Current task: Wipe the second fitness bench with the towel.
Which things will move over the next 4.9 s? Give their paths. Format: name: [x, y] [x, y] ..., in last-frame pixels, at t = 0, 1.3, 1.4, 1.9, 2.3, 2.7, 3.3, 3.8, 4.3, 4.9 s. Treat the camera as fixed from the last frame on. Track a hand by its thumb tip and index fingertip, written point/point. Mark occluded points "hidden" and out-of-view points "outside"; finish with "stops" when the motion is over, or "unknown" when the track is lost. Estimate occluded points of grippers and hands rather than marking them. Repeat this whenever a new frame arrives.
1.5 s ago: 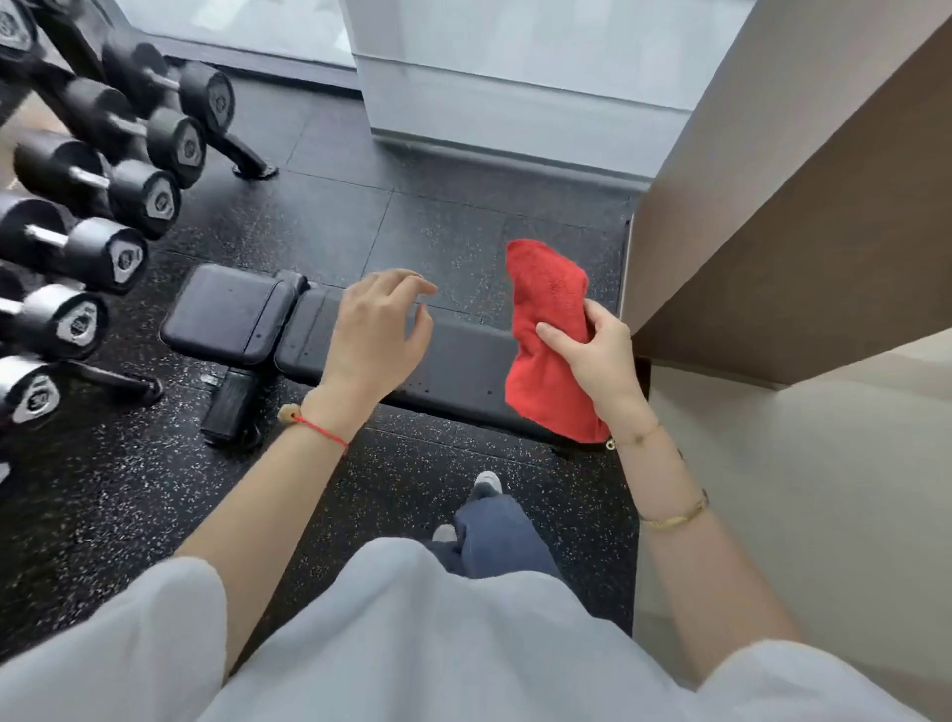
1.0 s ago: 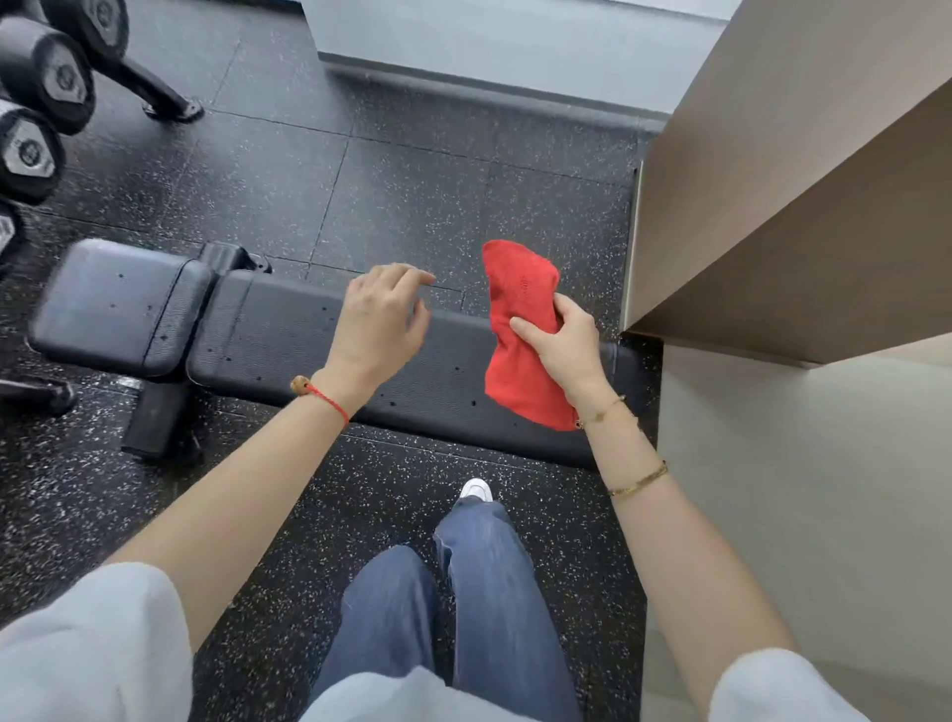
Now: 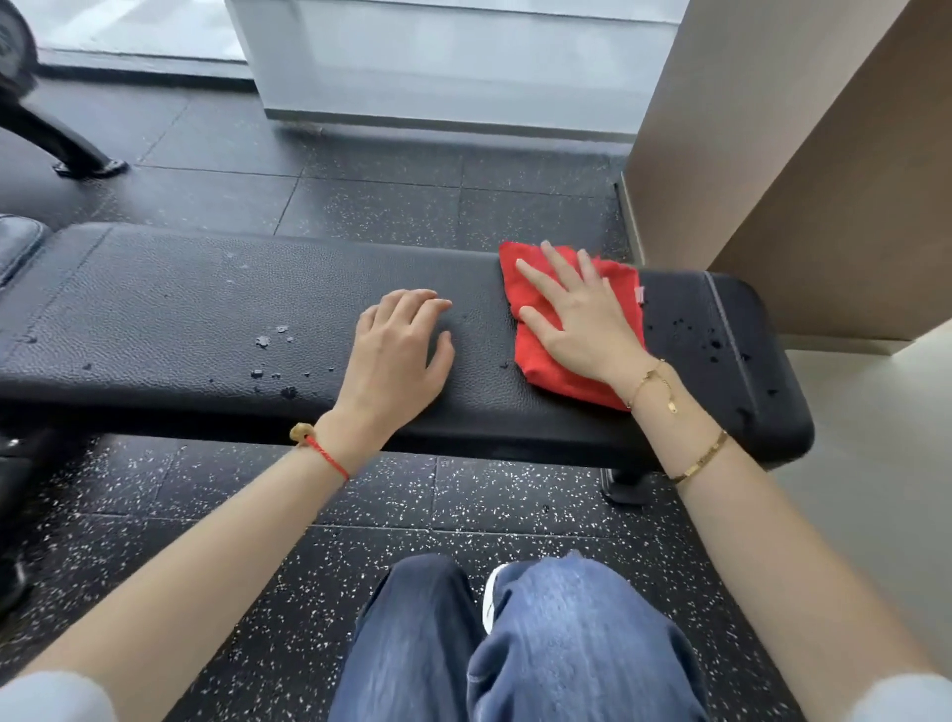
red towel: [574, 322] [585, 384] [630, 368] [602, 385] [654, 340] [740, 370] [693, 327] [729, 359] [744, 398] [664, 403]
left hand: [441, 336]/[439, 309] [434, 351]/[439, 326] [434, 352]/[440, 326] [434, 350]/[438, 326] [512, 352]/[514, 331] [540, 353]/[543, 331] stops
right hand: [524, 312]/[519, 262] [543, 376]/[530, 331] [587, 346]/[581, 305] [559, 374]/[545, 331] [608, 325]/[604, 286] [708, 342]/[707, 305] [647, 301]/[642, 268] [692, 331]/[687, 295] [712, 370]/[705, 328] [634, 392]/[625, 346]

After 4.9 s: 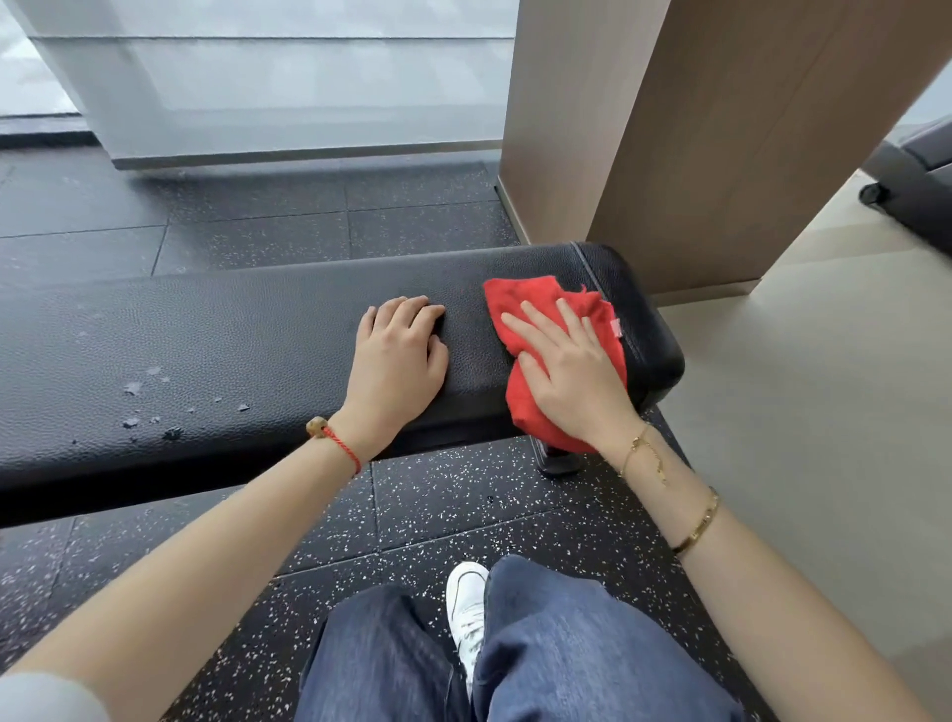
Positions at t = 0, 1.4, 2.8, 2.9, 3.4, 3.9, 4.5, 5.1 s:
red towel: [555, 357] [592, 325] [581, 284] [544, 292] [572, 285] [611, 362] [632, 360] [498, 326]
left hand: [431, 340]/[435, 314] [433, 340]/[435, 314] [434, 340]/[436, 316] [434, 341]/[436, 317] [435, 337]/[435, 316] [431, 341]/[435, 316] [435, 341]/[437, 315] [404, 343]/[411, 314]
right hand: [527, 353]/[510, 314] [553, 306]/[544, 272] [545, 266]/[538, 238] [505, 282]/[492, 254] [539, 269]/[529, 242] [586, 349]/[574, 310] [604, 337]/[591, 304] [456, 320]/[435, 289]

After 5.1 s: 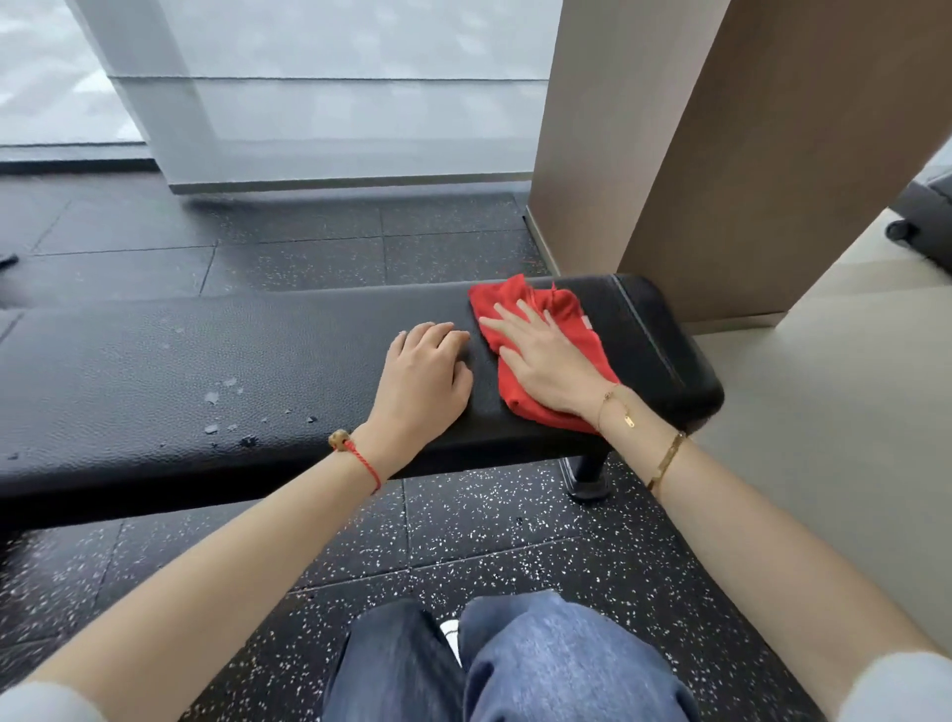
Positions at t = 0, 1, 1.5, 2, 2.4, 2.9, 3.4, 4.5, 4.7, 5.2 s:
red towel: [543, 351] [341, 322] [311, 333] [323, 372] [257, 404] [290, 382] [420, 360] [580, 398] [631, 386] [599, 314]
left hand: [456, 365]/[462, 338] [146, 373]/[145, 349] [120, 382]/[123, 349] [130, 385]/[129, 352] [125, 386]/[130, 352] [121, 387]/[129, 353] [162, 379]/[172, 341] [409, 368]/[420, 342] [424, 369]/[433, 342] [427, 370]/[434, 343]
right hand: [503, 345]/[484, 315] [292, 326]/[271, 296] [256, 333]/[240, 300] [273, 364]/[261, 326] [207, 408]/[187, 367] [234, 381]/[223, 341] [378, 342]/[377, 306] [552, 371]/[554, 335] [607, 355]/[615, 325] [565, 290]/[564, 267]

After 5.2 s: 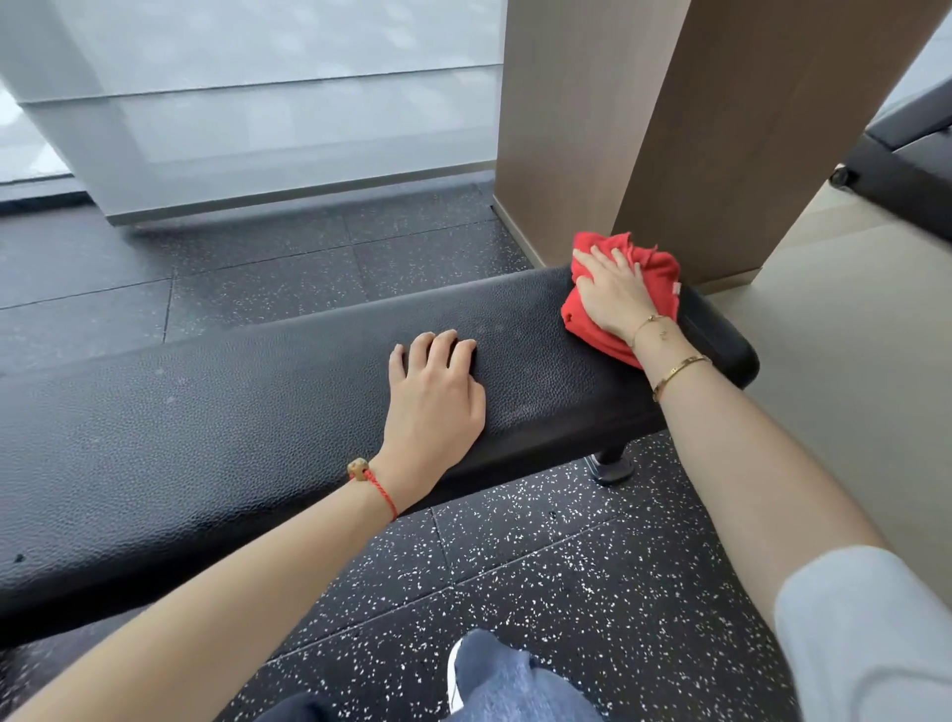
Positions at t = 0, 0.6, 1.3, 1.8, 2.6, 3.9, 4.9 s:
red towel: [620, 295] [460, 357] [300, 403] [277, 395] [359, 374] [503, 334] [451, 398]
left hand: [468, 379]/[466, 350] [290, 420]/[294, 392] [163, 470]/[165, 439] [162, 476]/[160, 445] [165, 477]/[165, 445] [287, 412]/[281, 385] [289, 418]/[282, 382]
right hand: [584, 275]/[576, 251] [409, 353]/[389, 317] [249, 407]/[212, 376] [232, 401]/[191, 374] [301, 371]/[287, 332] [458, 323]/[446, 290] [401, 382]/[379, 348]

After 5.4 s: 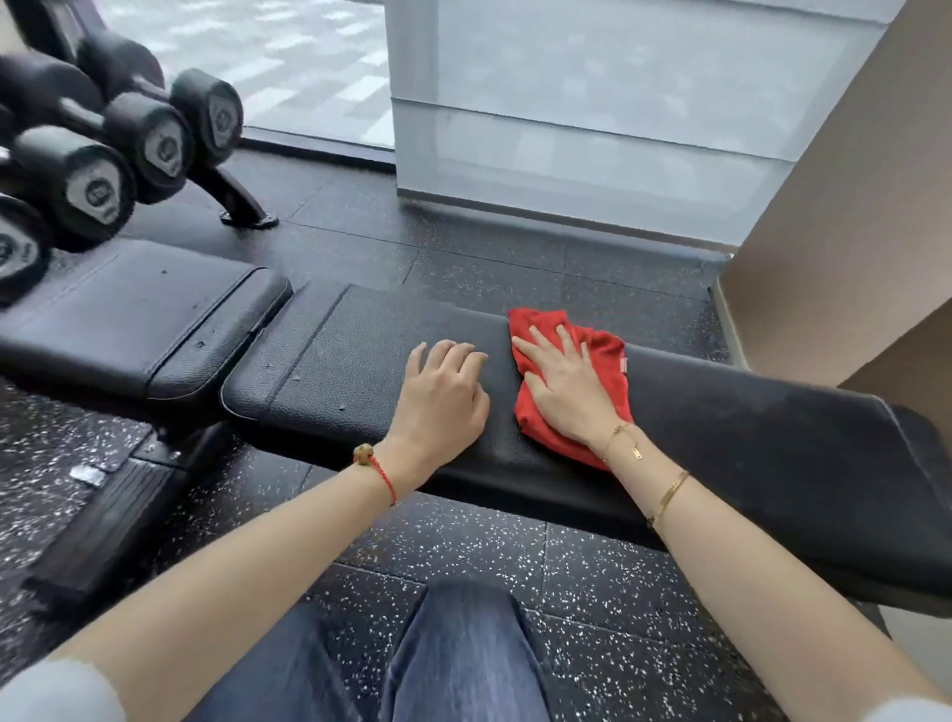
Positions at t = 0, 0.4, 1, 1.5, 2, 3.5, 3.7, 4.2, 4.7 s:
red towel: [570, 386] [419, 343] [314, 358] [318, 362] [345, 362] [392, 375] [436, 408] [446, 409] [451, 367]
left hand: [473, 388]/[478, 362] [294, 355]/[300, 337] [182, 351]/[205, 334] [186, 356]/[203, 337] [187, 356]/[205, 336] [276, 363]/[289, 345] [278, 364]/[290, 342] [328, 366]/[339, 341] [330, 367]/[340, 339]
right hand: [530, 368]/[517, 334] [373, 337]/[363, 305] [262, 344]/[262, 309] [274, 338]/[283, 306] [314, 340]/[320, 307] [354, 360]/[353, 322] [405, 390]/[401, 350] [415, 395]/[410, 353] [414, 351]/[415, 314]

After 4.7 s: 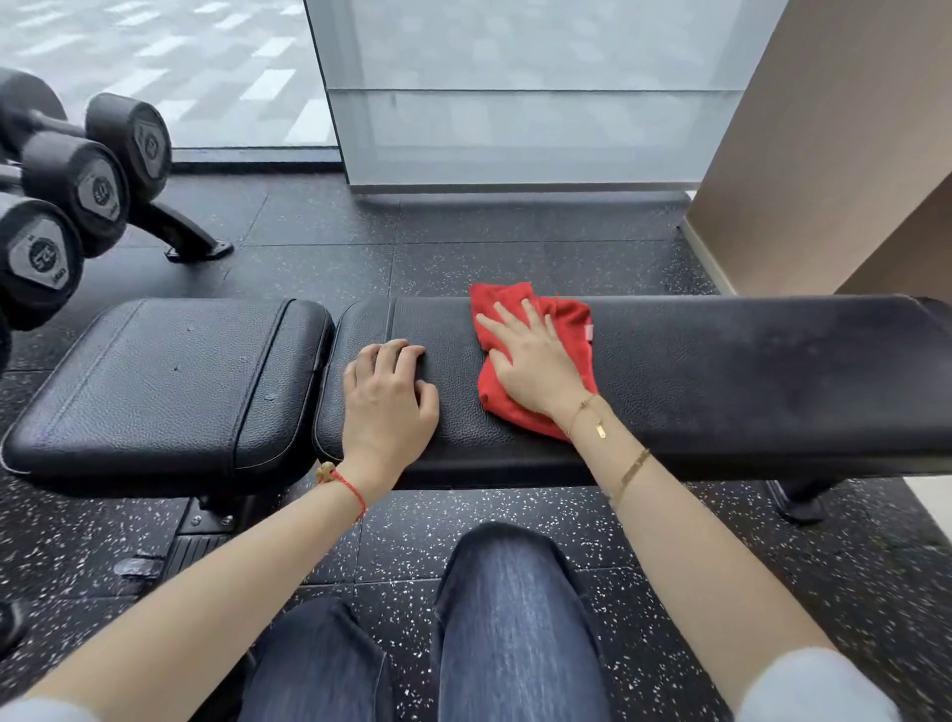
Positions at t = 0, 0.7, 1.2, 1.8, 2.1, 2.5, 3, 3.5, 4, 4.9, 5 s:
red towel: [534, 357] [530, 367] [627, 351] [392, 373] [266, 384] [249, 373] [229, 361] [202, 338] [202, 326] [256, 389] [275, 383]
left hand: [418, 386]/[415, 355] [419, 386]/[414, 357] [420, 385]/[413, 354] [289, 394]/[293, 360] [103, 401]/[100, 370] [118, 390]/[121, 368] [110, 388]/[119, 365] [99, 393]/[90, 374] [87, 392]/[74, 381] [121, 387]/[113, 357] [153, 381]/[141, 347]
right hand: [495, 349]/[481, 312] [491, 360]/[475, 322] [594, 332]/[589, 300] [348, 356]/[329, 325] [212, 387]/[186, 358] [204, 382]/[168, 352] [177, 372]/[142, 342] [145, 349]/[117, 321] [146, 333]/[122, 306] [208, 406]/[169, 372] [231, 392]/[197, 358]

